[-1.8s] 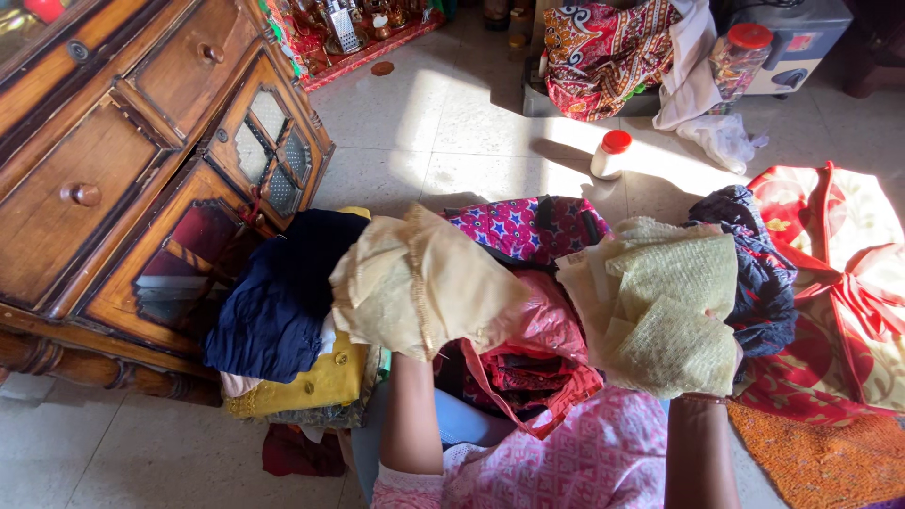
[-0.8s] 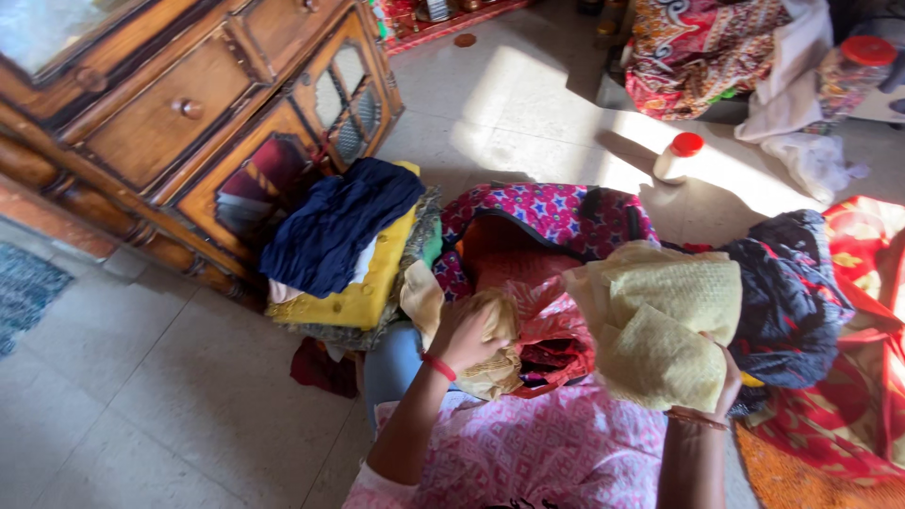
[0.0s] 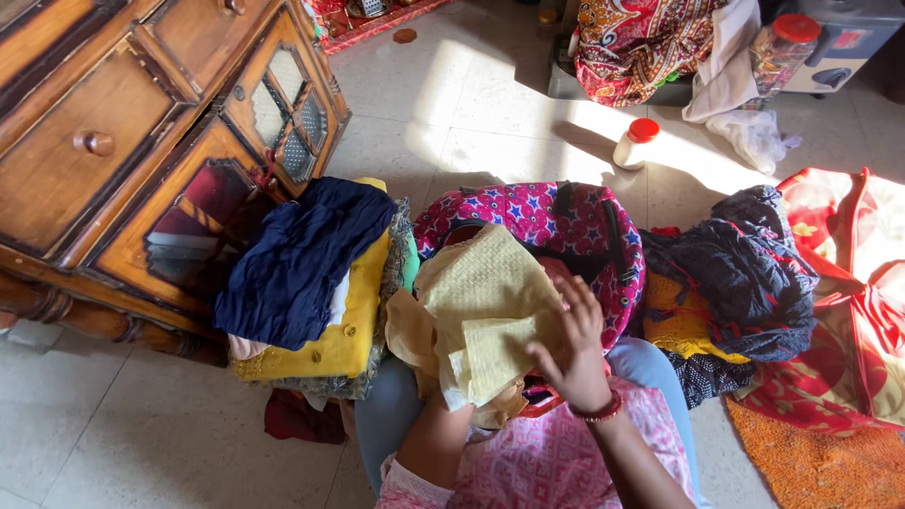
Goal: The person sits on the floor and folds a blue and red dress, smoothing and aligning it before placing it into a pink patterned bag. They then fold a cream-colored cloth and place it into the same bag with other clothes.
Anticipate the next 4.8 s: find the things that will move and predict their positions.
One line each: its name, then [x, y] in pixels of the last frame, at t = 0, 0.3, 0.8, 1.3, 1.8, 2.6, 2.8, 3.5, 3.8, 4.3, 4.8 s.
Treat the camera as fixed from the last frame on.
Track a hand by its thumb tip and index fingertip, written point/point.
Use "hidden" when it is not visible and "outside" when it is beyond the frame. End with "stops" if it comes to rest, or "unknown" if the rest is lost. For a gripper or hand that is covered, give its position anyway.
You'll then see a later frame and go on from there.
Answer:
cream textured cloth: [488, 311] [482, 308] [481, 303] [533, 301] [517, 306] [507, 326] [502, 323] [495, 320] [505, 319] [480, 314] [478, 315]
left hand: [506, 309]/[501, 287] [505, 307]/[499, 286] [502, 302]/[499, 289] [503, 309]/[500, 300] [480, 303]/[480, 299] [467, 282]/[471, 299] [445, 282]/[455, 289] [432, 283]/[448, 283] [413, 280]/[434, 277] [405, 270]/[434, 262] [403, 273]/[429, 262]
right hand: [525, 345]/[545, 298] [489, 411]/[481, 385] [517, 378]/[508, 318] [615, 293]/[596, 273] [647, 298]/[616, 277] [573, 331]/[560, 329] [583, 327]/[593, 306] [542, 346]/[535, 335] [603, 331]/[597, 308] [602, 317]/[606, 305] [464, 408]/[464, 381]

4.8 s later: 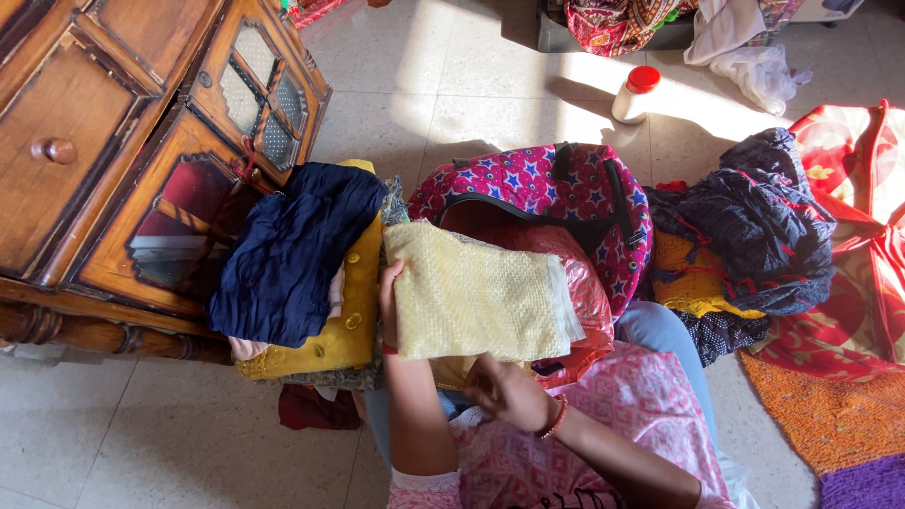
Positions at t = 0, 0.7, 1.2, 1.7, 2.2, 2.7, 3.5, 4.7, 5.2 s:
cream textured cloth: [478, 296] [487, 295] [492, 292] [513, 290] [513, 310] [521, 306] [560, 295] [554, 304] [546, 247]
left hand: [395, 261]/[421, 245] [419, 263]/[433, 250] [449, 269]/[437, 237] [468, 276]/[457, 241] [483, 274]/[477, 270] [464, 280]/[460, 257] [438, 270]/[444, 241] [481, 281]/[477, 291] [483, 206]/[480, 213]
right hand: [472, 391]/[468, 365] [502, 351]/[506, 332] [494, 353]/[506, 321] [530, 329]/[530, 302] [552, 323]/[518, 300] [585, 308]/[537, 290] [526, 270]/[515, 226] [596, 289]/[561, 266] [657, 163]/[654, 154]

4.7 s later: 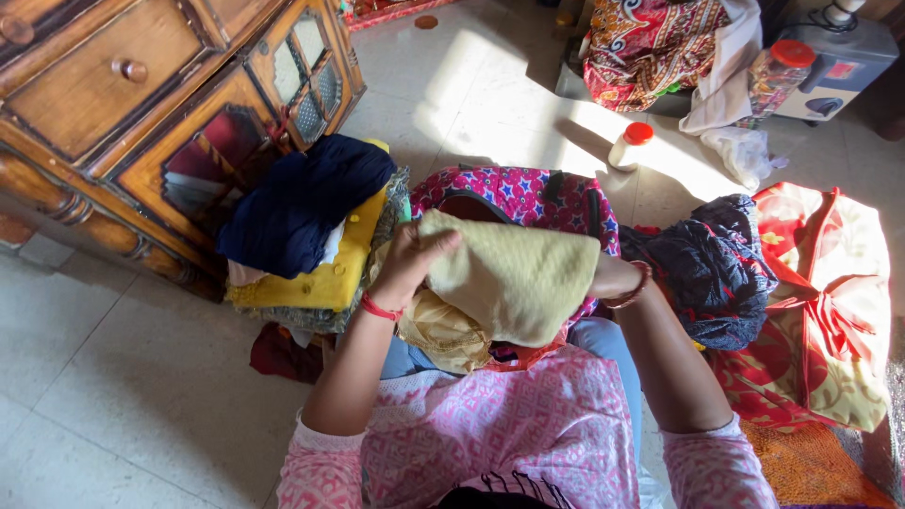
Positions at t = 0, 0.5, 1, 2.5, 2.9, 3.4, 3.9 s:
cream textured cloth: [512, 276] [507, 210] [490, 198] [495, 323] [487, 327] [492, 281] [496, 328]
left hand: [455, 241]/[452, 252] [463, 165]/[462, 173] [441, 177]/[437, 175] [496, 349]/[486, 296] [484, 359]/[493, 325] [462, 310]/[458, 327] [468, 302]/[473, 299]
right hand: [549, 268]/[525, 249] [600, 161]/[599, 154] [567, 159]/[567, 133] [532, 296]/[534, 294] [527, 306]/[531, 304] [567, 297]/[551, 285] [568, 305]/[519, 303]

